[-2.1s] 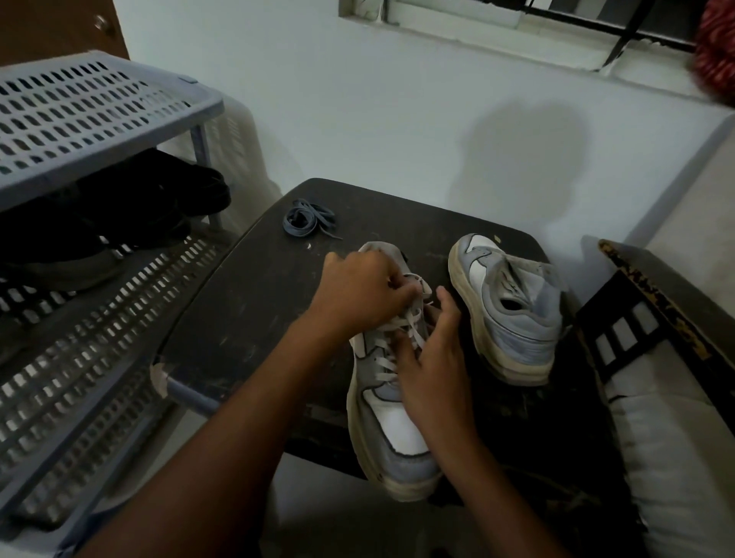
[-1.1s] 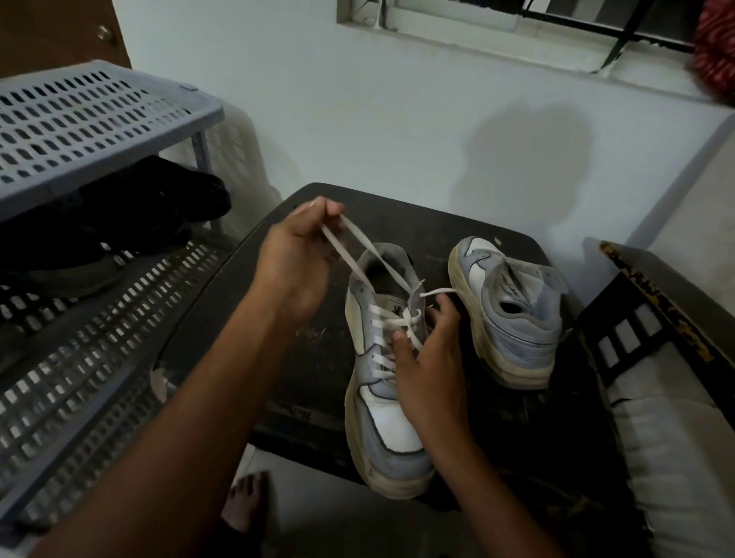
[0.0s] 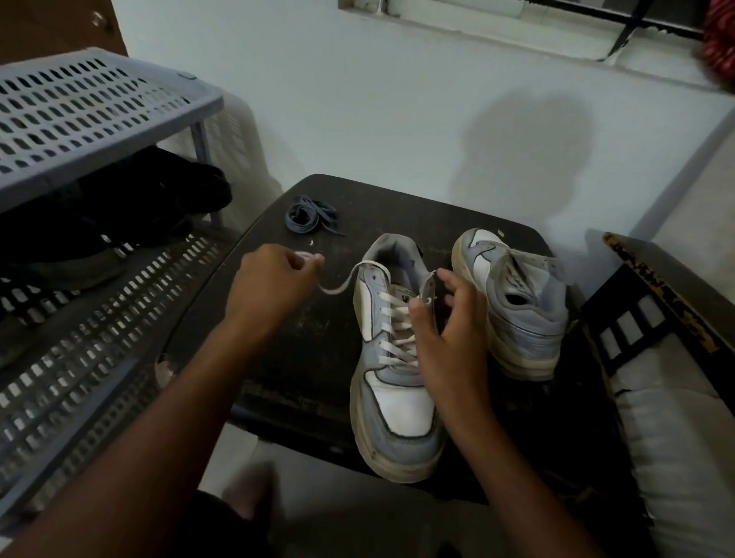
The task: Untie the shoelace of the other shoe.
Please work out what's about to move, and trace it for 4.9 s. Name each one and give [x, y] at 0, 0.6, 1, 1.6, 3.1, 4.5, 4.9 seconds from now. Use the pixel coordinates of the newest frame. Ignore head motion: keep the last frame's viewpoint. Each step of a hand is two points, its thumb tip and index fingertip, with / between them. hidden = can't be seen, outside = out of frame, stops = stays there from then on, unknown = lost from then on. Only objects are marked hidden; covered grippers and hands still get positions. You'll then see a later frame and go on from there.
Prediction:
grey and white sneaker: [396, 359] [399, 359] [407, 356] [421, 353] [415, 358] stops
white shoelace: [385, 305] [408, 330] [418, 322] [431, 313] [439, 319] [424, 324] [405, 325]
left hand: [319, 254]/[315, 273] [401, 266]/[368, 257] [393, 273]/[363, 265] [400, 276]/[365, 265] [401, 270]/[370, 260] [402, 259]/[356, 261] [404, 261]/[378, 276]
right hand: [413, 300]/[433, 271] [413, 297]/[423, 306] [445, 285]/[424, 301] [512, 251]/[480, 257] [474, 270]/[477, 267] [423, 276]/[424, 310] [394, 291]/[397, 311]

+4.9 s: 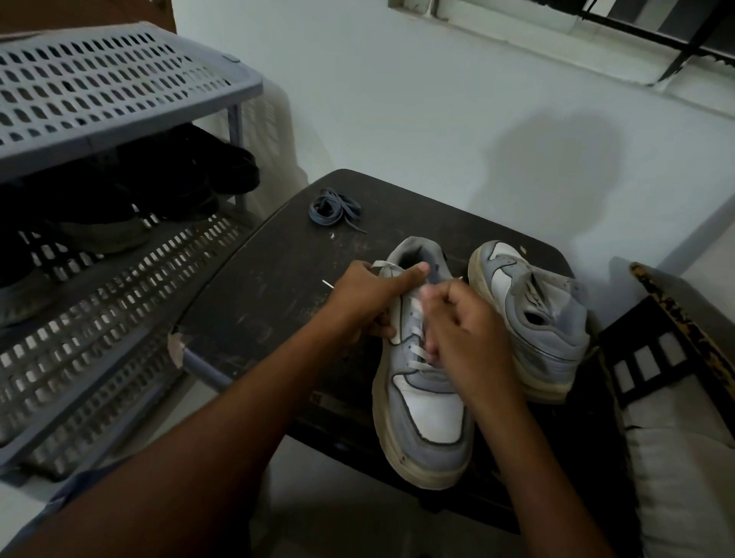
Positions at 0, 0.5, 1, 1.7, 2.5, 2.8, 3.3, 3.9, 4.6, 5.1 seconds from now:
grey and white sneaker: [420, 362] [420, 361] [416, 357] [425, 379] [429, 362] [429, 362] [415, 350] [412, 347] [421, 348] [419, 349]
white shoelace: [420, 328] [407, 319] [388, 352] [344, 285] [434, 345] [438, 337] [419, 328] [424, 321] [440, 328] [429, 330]
left hand: [425, 264]/[396, 276] [428, 265]/[402, 291] [429, 275]/[409, 294] [329, 299]/[364, 304] [447, 297]/[390, 248] [432, 292]/[387, 256] [404, 288]/[362, 268] [414, 285]/[390, 283] [414, 284]/[376, 280] [416, 284]/[379, 278]
right hand: [413, 292]/[414, 312] [386, 319]/[378, 332] [393, 291]/[390, 332] [339, 283]/[342, 222] [442, 320]/[448, 347] [451, 314]/[454, 327] [426, 312]/[427, 293] [447, 305]/[444, 284] [463, 298]/[462, 299] [443, 298]/[444, 298]

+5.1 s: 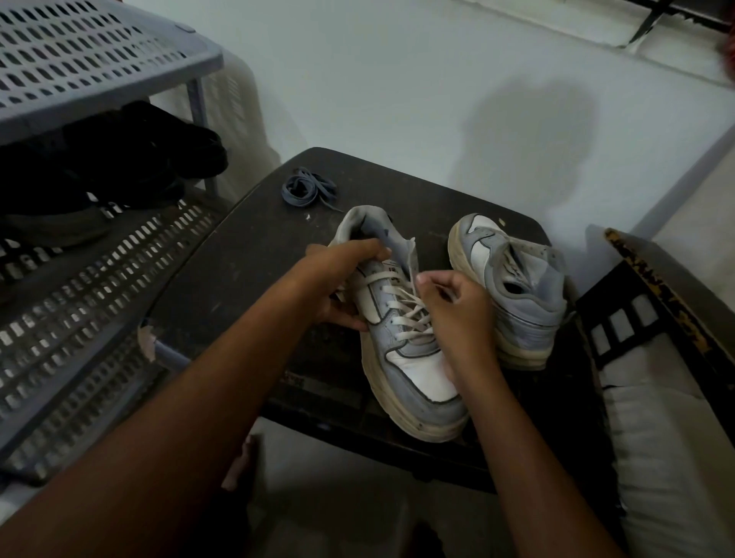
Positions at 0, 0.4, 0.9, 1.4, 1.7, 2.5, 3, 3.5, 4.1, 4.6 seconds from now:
grey and white sneaker: [402, 326] [404, 324] [406, 325] [404, 325] [404, 326] [406, 325] [393, 324] [387, 322] [386, 322] [403, 301]
white shoelace: [410, 306] [412, 305] [424, 302] [424, 302] [421, 303] [417, 307] [409, 297] [395, 289] stops
left hand: [395, 260]/[358, 257] [394, 259]/[358, 259] [394, 259]/[359, 258] [396, 258]/[361, 257] [396, 257]/[362, 256] [396, 258]/[359, 257] [393, 256]/[368, 262] [397, 254]/[367, 256] [393, 253]/[377, 260] [372, 246]/[368, 261]
right hand: [423, 272]/[424, 273] [426, 268]/[424, 274] [468, 268]/[459, 276] [478, 266]/[467, 273] [462, 268]/[455, 279] [438, 280]/[449, 318] [387, 283]/[398, 289] [387, 285]/[395, 289] [371, 280]/[385, 302] [310, 337]/[315, 309]

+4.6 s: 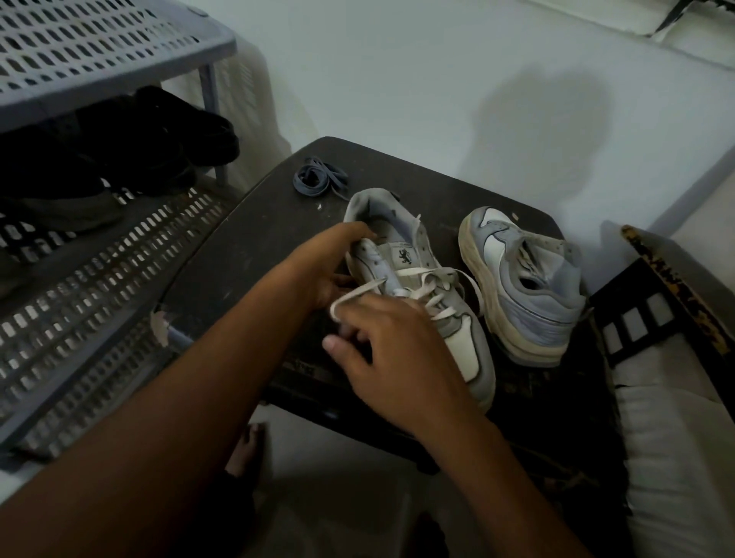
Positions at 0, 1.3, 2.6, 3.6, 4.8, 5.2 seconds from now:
white shoelace: [408, 284] [386, 300] [406, 269] [418, 287] [430, 291] [429, 289]
left hand: [385, 237]/[381, 252] [390, 238]/[381, 251] [370, 190]/[326, 176] [388, 255]/[345, 220] [361, 234]/[321, 223] [364, 232]/[326, 222]
right hand: [323, 327]/[328, 298] [346, 300]/[356, 326] [449, 288]/[452, 261] [450, 262]/[452, 297] [477, 257]/[474, 265] [466, 258]/[458, 271]

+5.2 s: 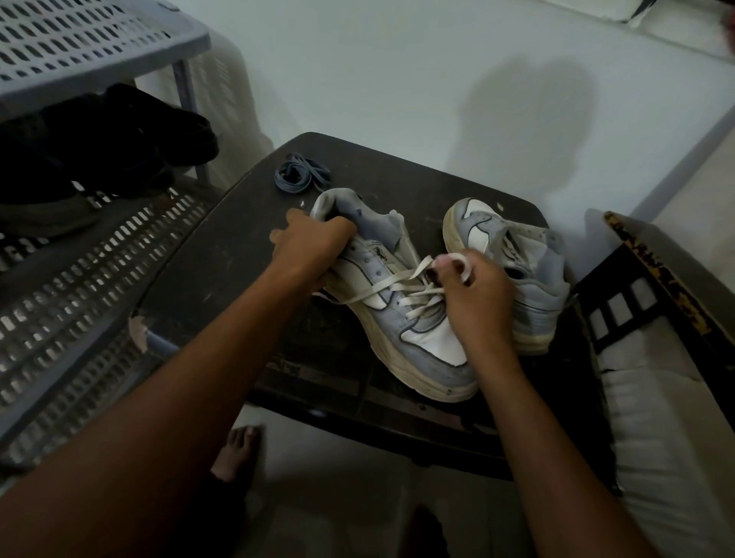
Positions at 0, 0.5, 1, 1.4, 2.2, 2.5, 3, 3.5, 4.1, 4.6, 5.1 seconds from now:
grey and white sneaker: [393, 297] [392, 299] [394, 298] [393, 297] [392, 298] [392, 299] [393, 298] [396, 296] [390, 295] [393, 280] [397, 282]
white shoelace: [413, 283] [414, 287] [413, 286] [413, 287] [414, 290] [416, 289] [426, 280] [437, 280] [416, 278] [431, 285] [422, 283]
left hand: [346, 228]/[308, 219] [347, 229]/[311, 219] [347, 228]/[319, 221] [347, 229]/[319, 220] [345, 229]/[318, 219] [345, 229]/[320, 220] [347, 228]/[321, 220] [346, 225]/[314, 216] [392, 275]/[391, 266] [394, 264]/[389, 259] [398, 263]/[393, 258]
right hand: [449, 250]/[442, 263] [434, 253]/[432, 272] [427, 264]/[424, 269] [430, 262]/[431, 283] [421, 264]/[426, 273] [441, 255]/[439, 267] [416, 266]/[428, 283] [458, 268]/[476, 269] [424, 267]/[421, 287] [334, 307]/[365, 334] [304, 362]/[302, 371]

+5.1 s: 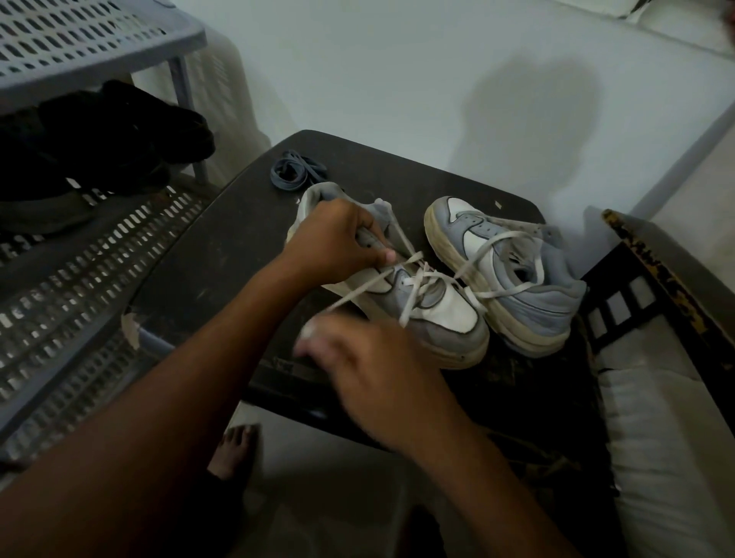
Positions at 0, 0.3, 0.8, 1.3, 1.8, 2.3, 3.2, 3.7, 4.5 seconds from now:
grey and white sneaker: [390, 280] [387, 275] [388, 276] [354, 263] [349, 280] [348, 279] [349, 280] [349, 274] [347, 272]
white shoelace: [413, 280] [407, 282] [403, 290] [383, 270] [401, 268] [386, 282] [402, 316] [412, 313] [403, 303]
left hand: [392, 260]/[387, 255] [390, 259]/[385, 253] [377, 258]/[385, 249] [394, 245]/[392, 233] [391, 261]/[381, 260] [389, 263]/[370, 275] [388, 261]/[375, 266] [370, 215]/[371, 231] [354, 199]/[380, 231]
right hand: [294, 359]/[291, 368] [371, 275]/[367, 301] [344, 321]/[363, 353] [385, 263]/[404, 253] [403, 286]/[400, 288] [383, 267]/[394, 272] [384, 273]/[398, 302] [424, 268]/[431, 267] [415, 255]/[415, 245]

